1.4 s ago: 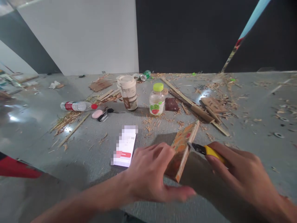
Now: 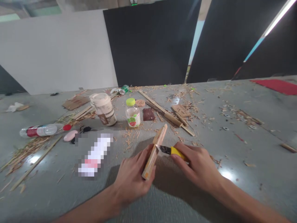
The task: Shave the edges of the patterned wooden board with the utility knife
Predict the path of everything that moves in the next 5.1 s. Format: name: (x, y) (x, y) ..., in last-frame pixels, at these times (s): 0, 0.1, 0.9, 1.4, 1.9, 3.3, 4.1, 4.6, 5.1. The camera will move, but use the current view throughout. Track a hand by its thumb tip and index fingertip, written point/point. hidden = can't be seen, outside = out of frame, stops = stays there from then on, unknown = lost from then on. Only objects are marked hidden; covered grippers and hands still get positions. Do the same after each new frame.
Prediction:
patterned wooden board: (155, 152) (153, 151) (150, 155) (148, 154) (149, 152) (151, 149) (151, 155) stops
yellow and black utility knife: (175, 152) (174, 154) (172, 163) (172, 160) (172, 154) (164, 178) (185, 135) (168, 170) (171, 168)
left hand: (153, 167)/(154, 144) (146, 165)/(151, 143) (134, 176)/(145, 144) (134, 175)/(145, 144) (140, 170)/(147, 145) (146, 173)/(149, 144) (146, 171)/(151, 150) (143, 171)/(150, 147) (144, 170)/(149, 147)
right hand: (171, 155)/(179, 160) (171, 156)/(177, 161) (169, 168)/(177, 169) (169, 164)/(176, 163) (171, 153)/(178, 155) (163, 187)/(166, 182) (184, 138)/(189, 145) (165, 173)/(173, 171) (168, 173)/(173, 174)

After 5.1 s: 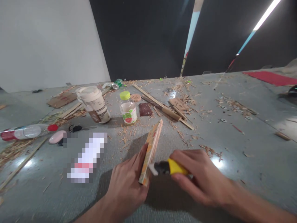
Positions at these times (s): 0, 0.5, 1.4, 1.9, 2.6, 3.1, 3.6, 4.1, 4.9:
patterned wooden board: (151, 152) (151, 150) (151, 152) (153, 158) (151, 156) (148, 151) (148, 151) (148, 152) (148, 147)
yellow and black utility knife: (173, 167) (174, 150) (183, 140) (195, 120) (195, 119) (169, 140) (175, 136) (174, 130) (167, 157)
right hand: (171, 173)/(176, 173) (174, 154)/(181, 155) (182, 143)/(188, 149) (191, 122)/(201, 130) (192, 120)/(200, 129) (165, 143)/(173, 143) (169, 138)/(178, 142) (171, 133)/(179, 136) (159, 168)/(172, 162)

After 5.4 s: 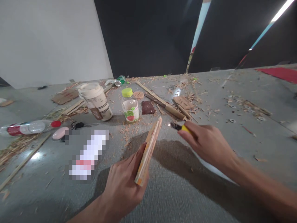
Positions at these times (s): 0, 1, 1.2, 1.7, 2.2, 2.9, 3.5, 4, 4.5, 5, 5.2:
patterned wooden board: (148, 151) (150, 155) (149, 157) (152, 154) (152, 154) (156, 164) (152, 163) (152, 156) (148, 156) (151, 157) (151, 153)
yellow and black utility knife: (184, 129) (180, 134) (180, 134) (175, 156) (183, 127) (203, 110) (186, 133) (183, 128) (185, 118) (189, 124) (180, 144)
left hand: (143, 167)/(147, 146) (142, 170)/(149, 146) (143, 169)/(149, 146) (144, 169)/(150, 145) (145, 168)/(151, 146) (147, 178)/(154, 153) (147, 176)/(156, 153) (145, 171)/(151, 146) (145, 174)/(151, 151) (146, 172)/(150, 147) (146, 169)/(150, 146)
right hand: (179, 130)/(188, 136) (173, 137)/(184, 140) (174, 137)/(185, 144) (168, 161)/(178, 158) (176, 131)/(186, 132) (196, 111)/(204, 122) (181, 135)/(191, 141) (178, 132)/(186, 132) (186, 118)/(194, 125) (183, 125)/(191, 132) (174, 147)/(183, 151)

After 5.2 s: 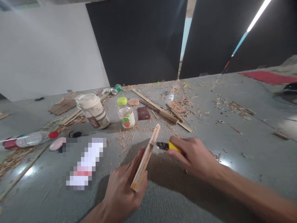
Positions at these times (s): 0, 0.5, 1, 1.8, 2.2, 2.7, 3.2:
patterned wooden board: (146, 157) (147, 155) (148, 154) (148, 150) (148, 152) (148, 151) (151, 161)
yellow and black utility knife: (172, 147) (164, 172) (162, 178) (165, 166) (167, 145) (162, 174) (181, 123)
left hand: (142, 174)/(145, 150) (145, 175)/(144, 147) (147, 176)/(147, 150) (146, 172)/(147, 149) (143, 174)/(145, 150) (144, 174)/(144, 146) (143, 180)/(147, 152)
right hand: (166, 150)/(176, 153) (157, 187)/(169, 177) (156, 195)/(166, 182) (157, 180)/(170, 167) (166, 146)/(176, 146) (154, 186)/(167, 180) (177, 129)/(186, 134)

